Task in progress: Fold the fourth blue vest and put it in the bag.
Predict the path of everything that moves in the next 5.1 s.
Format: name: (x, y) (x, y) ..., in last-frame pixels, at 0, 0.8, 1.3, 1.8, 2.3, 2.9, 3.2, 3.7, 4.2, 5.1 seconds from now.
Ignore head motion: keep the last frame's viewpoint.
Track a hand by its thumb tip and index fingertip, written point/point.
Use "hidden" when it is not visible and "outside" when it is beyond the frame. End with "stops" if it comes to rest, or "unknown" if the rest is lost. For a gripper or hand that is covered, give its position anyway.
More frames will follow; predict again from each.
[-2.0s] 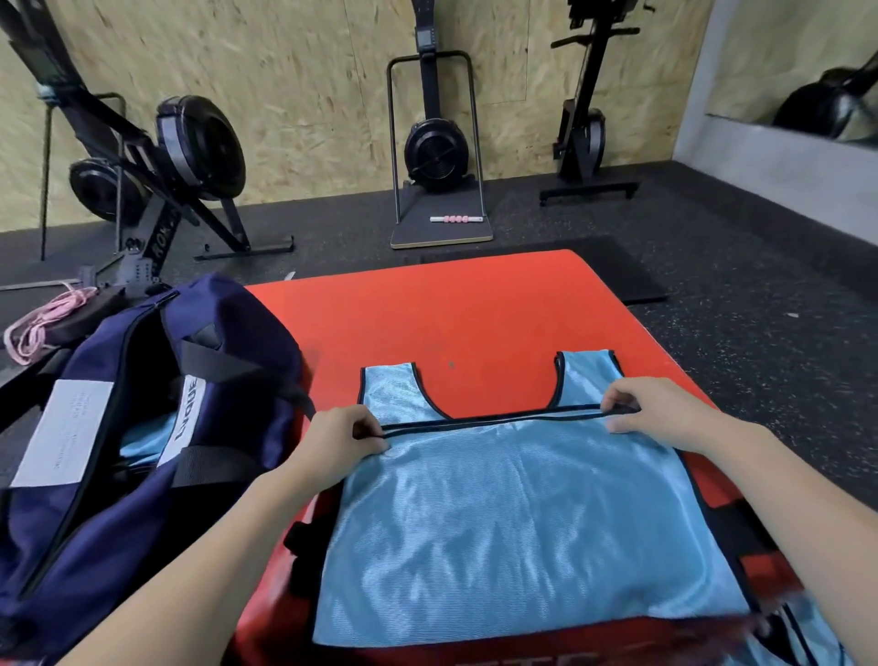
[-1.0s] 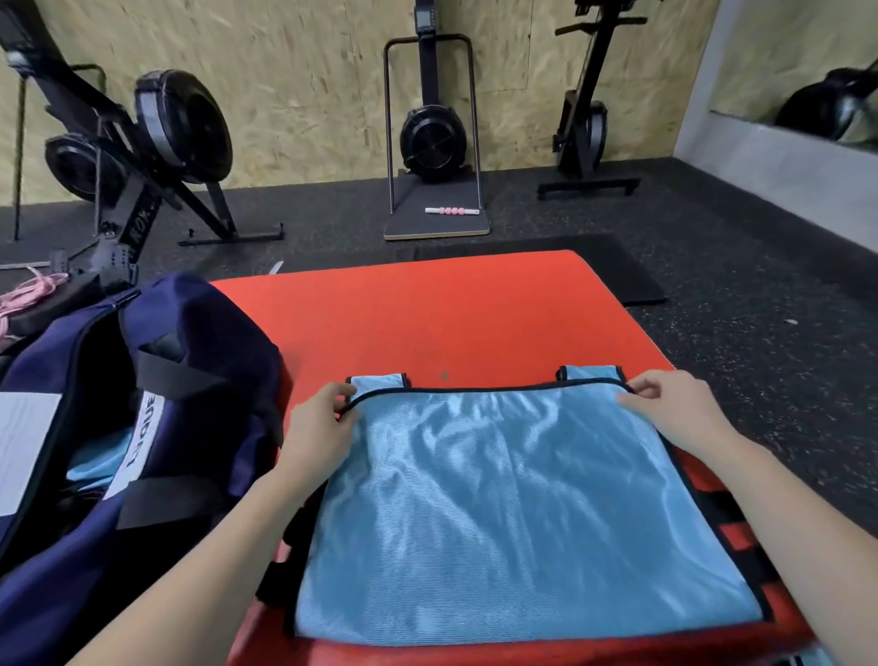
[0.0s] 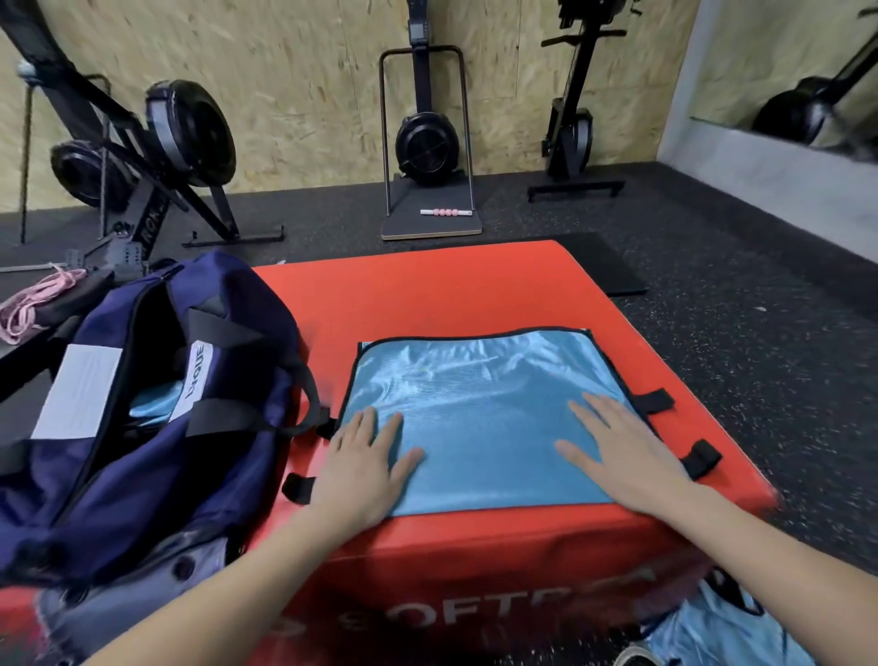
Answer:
light blue vest with black trim: (487, 419) (495, 418) (519, 368) (469, 406) (460, 421) (476, 500) (472, 482) (475, 448) (461, 452) (478, 449)
left hand: (418, 452)/(394, 411) (397, 492)/(371, 472) (409, 351)/(397, 329) (371, 447)/(372, 423) (386, 567)/(379, 515) (364, 516)/(363, 531) (368, 440)/(377, 431) (385, 381)/(380, 373) (381, 368)/(376, 364) (451, 388)/(432, 379)
right hand: (563, 443)/(573, 398) (662, 495)/(651, 484) (558, 469)/(562, 470) (365, 491)/(379, 492) (561, 543)/(562, 501) (582, 507)/(587, 508) (561, 429)/(560, 434) (532, 373)/(533, 375) (439, 419)/(442, 404) (519, 393)/(522, 391)

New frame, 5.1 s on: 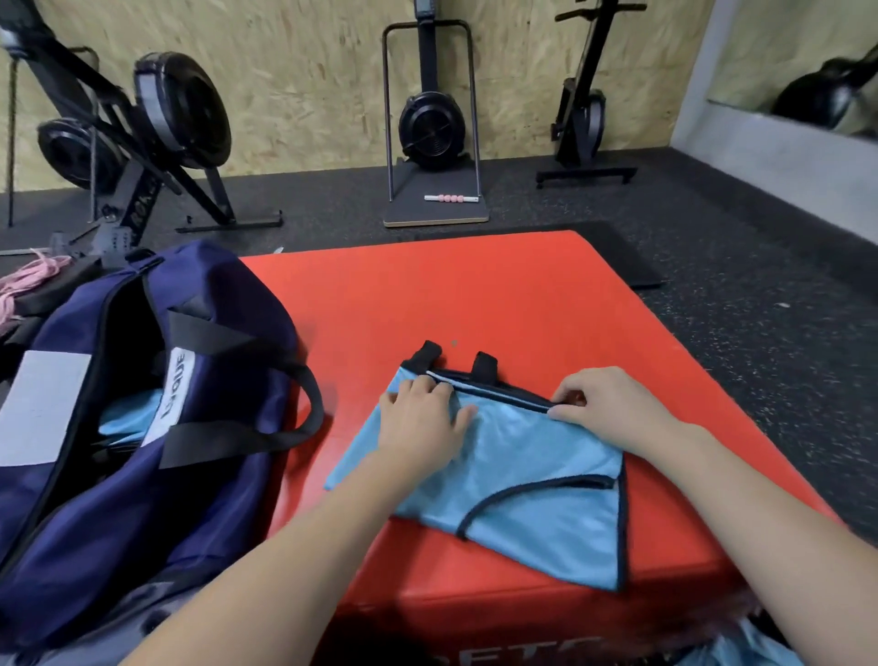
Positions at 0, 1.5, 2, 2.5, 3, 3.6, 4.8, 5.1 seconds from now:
light blue vest with black trim: (501, 474) (532, 507) (524, 461) (514, 429) (513, 432) (499, 421) stops
left hand: (470, 403)/(447, 391) (463, 594)/(459, 574) (441, 435)/(441, 429) (453, 421)/(440, 386) (446, 422)/(440, 423) (427, 433)/(432, 436) (460, 480)/(449, 442) (445, 474)/(451, 462)
right hand: (548, 410)/(551, 407) (648, 612)/(651, 600) (581, 429)/(576, 418) (543, 383)/(547, 386) (537, 374)/(546, 357) (545, 422)/(555, 424) (492, 501)/(500, 476) (490, 499)/(500, 479)

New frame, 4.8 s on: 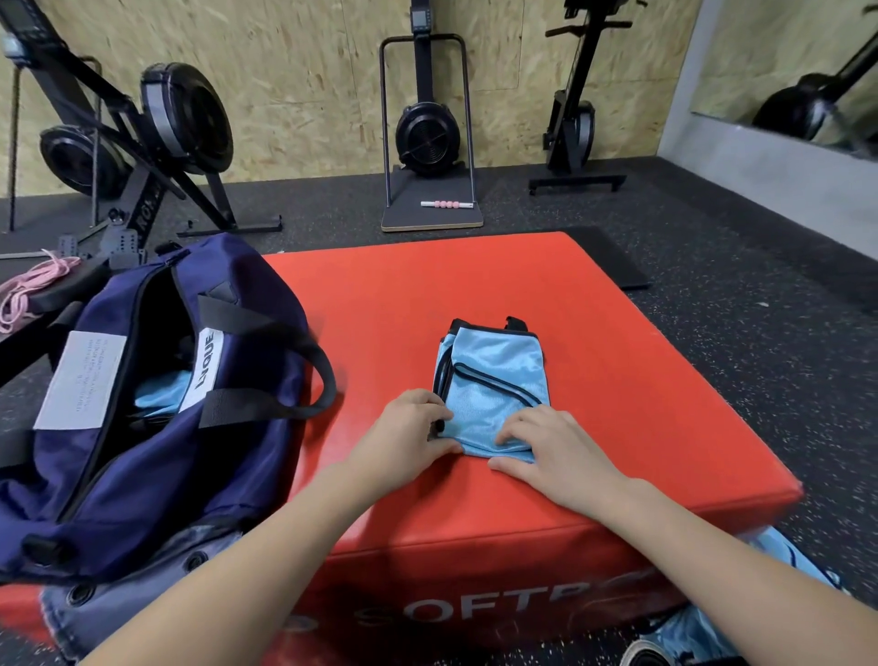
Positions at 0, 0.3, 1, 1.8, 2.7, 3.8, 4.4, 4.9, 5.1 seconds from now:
light blue vest with black trim: (491, 387) (493, 388) (491, 385) (494, 424) (484, 427) (409, 388) (81, 353) (146, 363) (154, 366)
navy duffel bag: (154, 409) (154, 409) (154, 409) (154, 409) (154, 409) (154, 409) (154, 409) (154, 409) (168, 428)
left hand: (460, 443)/(450, 413) (447, 439)/(451, 430) (461, 447)/(457, 439) (448, 394)/(442, 406) (475, 428)/(457, 448) (379, 402)/(386, 362) (59, 365)/(64, 332) (130, 384)/(125, 349) (138, 385)/(123, 353)
right hand: (489, 460)/(495, 440) (486, 458)/(495, 443) (506, 431)/(512, 436) (520, 389)/(525, 385) (499, 407)/(517, 396) (449, 381)/(484, 364) (146, 344)/(147, 325) (185, 364)/(207, 342) (206, 371)/(223, 369)

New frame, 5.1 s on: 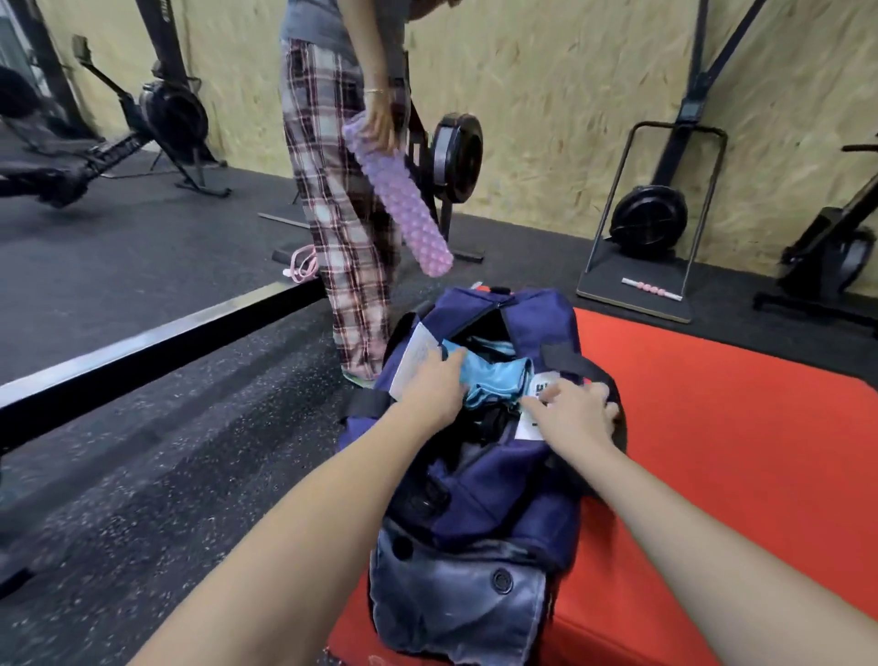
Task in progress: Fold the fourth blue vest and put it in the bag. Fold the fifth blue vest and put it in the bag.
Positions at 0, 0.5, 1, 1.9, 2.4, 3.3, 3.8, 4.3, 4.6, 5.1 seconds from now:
navy duffel bag: (473, 433) (479, 406) (471, 417) (602, 465) stops
left hand: (463, 385)/(455, 353) (426, 299)/(431, 294) (440, 346)/(432, 333) outside outside outside unknown
right hand: (528, 400)/(537, 402) (560, 291)/(561, 330) (554, 349)/(547, 384) outside outside outside unknown

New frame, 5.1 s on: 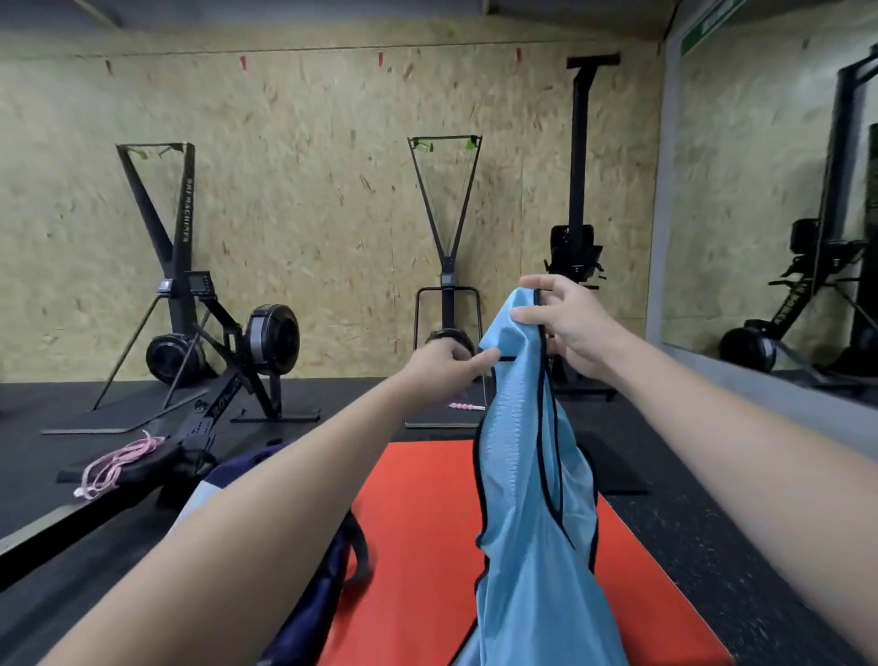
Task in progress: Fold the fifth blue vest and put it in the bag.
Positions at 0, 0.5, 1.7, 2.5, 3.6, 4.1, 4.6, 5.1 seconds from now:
light blue vest with black trim: (532, 501) (559, 504) (581, 515) (479, 492) (497, 487) (494, 537) (486, 532) (484, 533)
left hand: (503, 351)/(475, 372) (539, 353)/(531, 309) (564, 359)/(551, 397) (439, 281)/(446, 293) (354, 305)/(347, 301) (393, 415)/(391, 420) (426, 414)/(421, 400) (459, 578)/(464, 557)
right hand: (512, 314)/(517, 285) (550, 351)/(549, 347) (556, 330)/(560, 336) (491, 448)/(502, 447) (597, 299)/(593, 299) (545, 416)/(545, 418) (495, 425)/(509, 403) (512, 567)/(507, 555)

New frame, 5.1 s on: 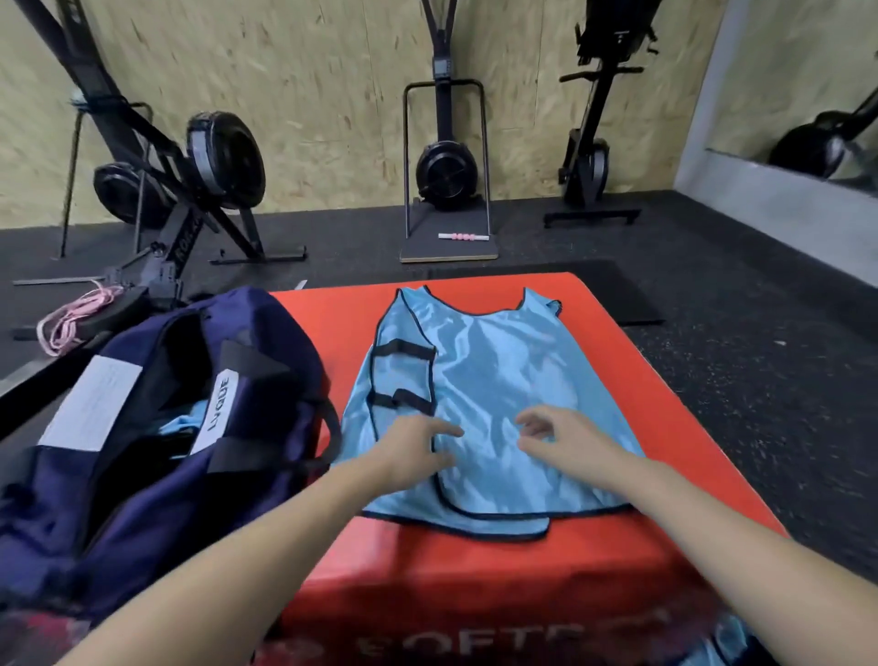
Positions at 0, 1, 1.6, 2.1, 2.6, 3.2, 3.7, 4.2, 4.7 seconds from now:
light blue vest with black trim: (487, 405) (467, 417) (458, 424) (448, 415) (453, 420) (455, 412) (460, 408) (468, 391) (516, 293)
left hand: (454, 462)/(460, 434) (410, 440)/(421, 440) (335, 496)/(342, 496) (325, 500)/(352, 498) (377, 524)/(367, 505) (373, 503)/(366, 505) (383, 475)/(383, 469) (364, 436)/(368, 441) (351, 190)/(331, 202)
right hand: (522, 446)/(516, 430) (538, 466)/(526, 456) (531, 534)/(520, 523) (530, 530)/(529, 528) (526, 535)/(543, 528) (541, 514)/(547, 520) (519, 514)/(552, 529) (581, 471)/(580, 467) (717, 198)/(709, 211)

